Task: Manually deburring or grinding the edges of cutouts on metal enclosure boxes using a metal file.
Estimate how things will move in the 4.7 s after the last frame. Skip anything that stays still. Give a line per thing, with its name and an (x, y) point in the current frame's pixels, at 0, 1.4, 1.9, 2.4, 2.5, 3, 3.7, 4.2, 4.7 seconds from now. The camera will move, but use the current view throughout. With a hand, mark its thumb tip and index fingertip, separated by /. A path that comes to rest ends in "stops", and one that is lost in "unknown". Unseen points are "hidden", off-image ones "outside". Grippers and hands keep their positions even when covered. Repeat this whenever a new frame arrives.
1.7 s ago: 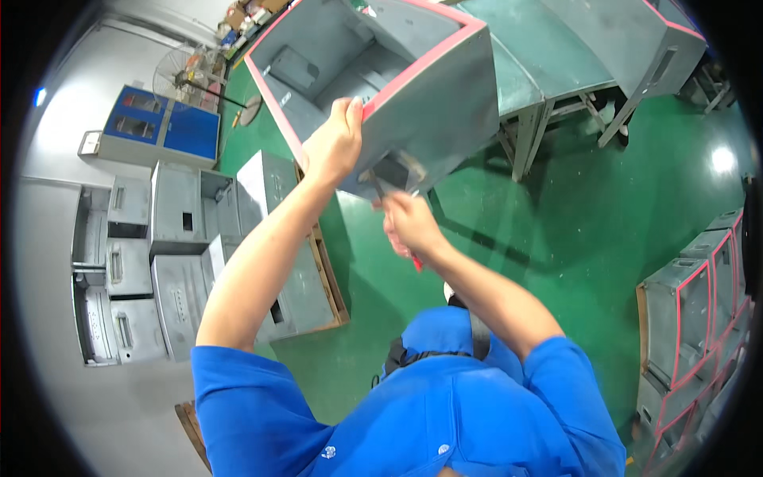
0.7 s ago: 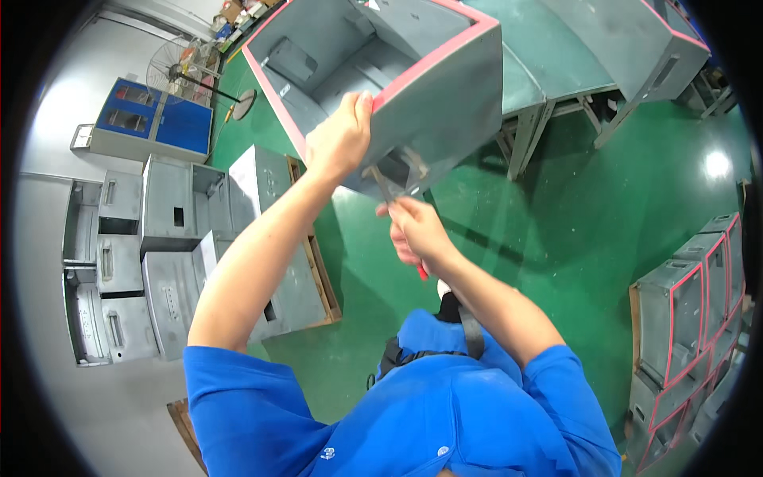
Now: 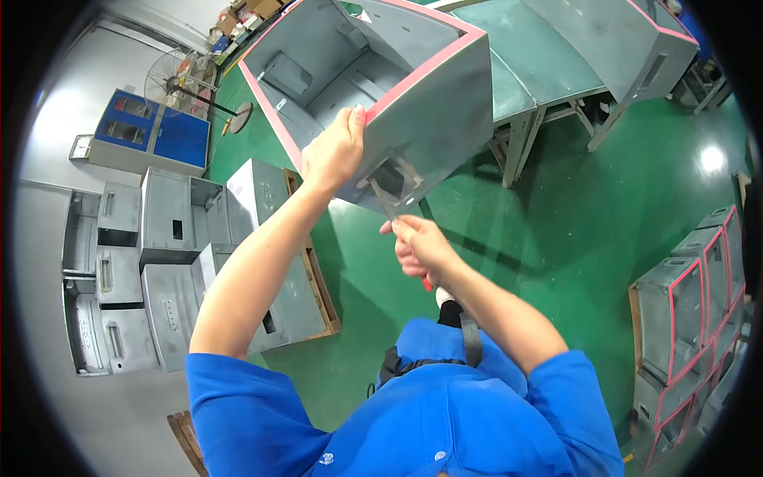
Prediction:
metal file with red handle: (396, 223) (394, 194) (395, 203) (395, 203) (388, 185) (393, 185) (393, 198) (392, 198) (380, 187)
right hand: (391, 211)/(384, 222) (401, 222)/(393, 189) (398, 221)/(391, 193) (402, 216)/(393, 193) (397, 207)/(387, 187) (400, 198)/(391, 182) (408, 222)/(395, 192) (403, 227)/(394, 189) (392, 209)/(382, 176)

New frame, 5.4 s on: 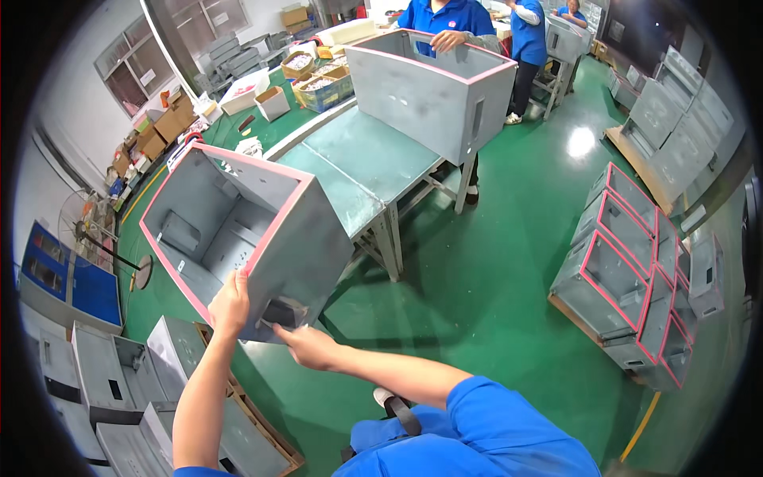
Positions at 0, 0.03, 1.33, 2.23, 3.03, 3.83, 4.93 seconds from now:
metal file with red handle: (279, 330) (282, 334) (293, 337) (301, 335) (281, 332) (462, 371) (472, 391)
left hand: (240, 270)/(237, 274) (238, 270)/(236, 275) (245, 267)/(240, 251) (241, 263)/(238, 247) (243, 266)/(235, 247) (255, 354)/(265, 338) (272, 277)/(259, 235)
right hand: (292, 346)/(278, 325) (292, 348)/(278, 327) (302, 346)/(293, 330) (307, 345)/(297, 330) (296, 346)/(282, 325) (462, 377)/(458, 372) (472, 397)/(475, 395)

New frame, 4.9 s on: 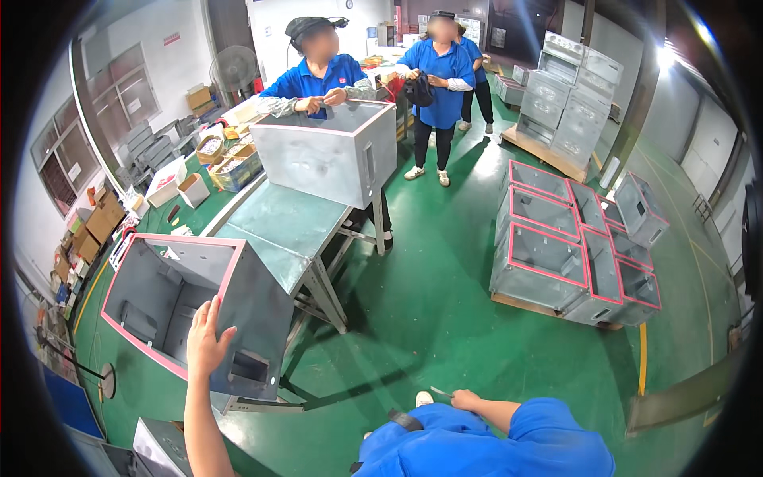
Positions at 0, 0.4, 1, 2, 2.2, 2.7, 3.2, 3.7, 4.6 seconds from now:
metal file with red handle: (449, 395) (457, 405) (472, 413) (472, 404) (471, 403) (467, 394) (470, 397) (459, 392) (488, 103)
left hand: (232, 331)/(213, 297) (309, 390)/(305, 368) (377, 449)/(371, 437) (373, 457)/(364, 446) (370, 459)/(362, 449) (344, 432)/(330, 427) outside outside/(325, 469) (207, 293)/(193, 284)
right hand: (452, 400)/(455, 398) (462, 407)/(458, 402) (478, 422)/(482, 426) (467, 413)/(471, 414) (466, 412)/(469, 412) (464, 405)/(468, 405) (466, 406)/(469, 407) (462, 400)/(463, 402) (487, 107)/(484, 111)

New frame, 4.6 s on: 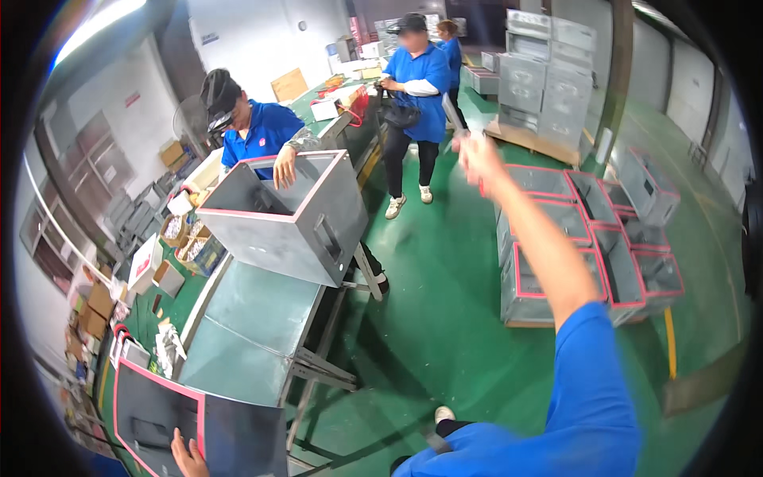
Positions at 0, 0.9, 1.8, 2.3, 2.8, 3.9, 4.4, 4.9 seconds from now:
metal file with red handle: (463, 136) (457, 336) (466, 111) (452, 160) (437, 345) (471, 204) (489, 197) (479, 210)
right hand: (461, 143)/(459, 151) (457, 342)/(454, 346) (463, 121)/(459, 113) (453, 169)/(446, 163) (438, 351)/(435, 350) (464, 226)/(454, 202) (484, 219)/(476, 197) (483, 225)/(473, 207)

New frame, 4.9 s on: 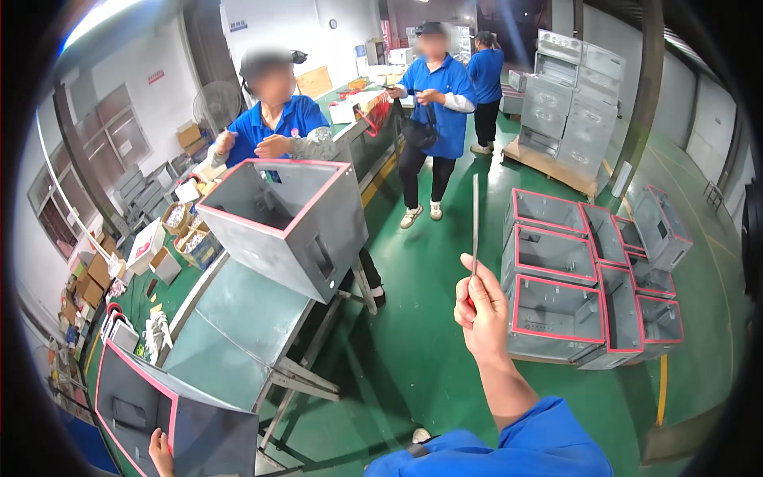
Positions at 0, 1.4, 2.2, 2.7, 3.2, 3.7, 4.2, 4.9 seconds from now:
metal file with red handle: (475, 262) (326, 294) (461, 99) (394, 306) (209, 393) hidden hidden hidden
left hand: (161, 433)/(158, 428) (161, 440)/(158, 434) (160, 430)/(157, 424) (159, 431)/(158, 424) (159, 427)/(154, 418) outside outside outside
right hand: (475, 279)/(468, 257) (480, 438)/(384, 364) (449, 113)/(439, 109) (398, 318)/(393, 323) (233, 407)/(224, 398) unknown

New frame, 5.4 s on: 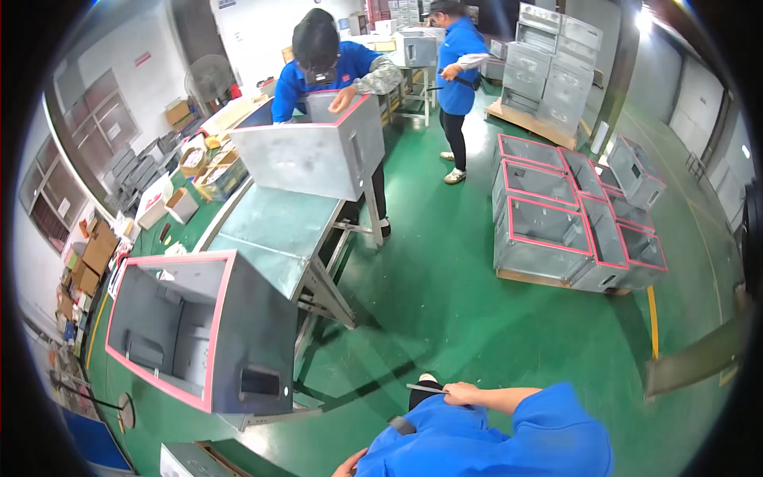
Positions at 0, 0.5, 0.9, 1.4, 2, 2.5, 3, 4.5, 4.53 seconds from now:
metal file with red handle: (439, 391) (456, 351) (450, 344) (459, 346) (422, 383) (331, 378) (282, 403) (270, 399) (273, 401)
left hand: (367, 464)/(371, 456) (360, 418)/(360, 405) (230, 332)/(227, 313) (217, 327)/(207, 303) (214, 324)/(208, 302) (217, 317)/(212, 299) (221, 313)/(211, 297) stops
right hand: (448, 396)/(446, 391) (463, 361)/(463, 360) (452, 351)/(458, 353) (462, 349)/(466, 354) (426, 389)/(426, 392) (339, 384)/(329, 383) (303, 411)/(285, 398) (299, 415)/(273, 398) (302, 415)/(276, 398)

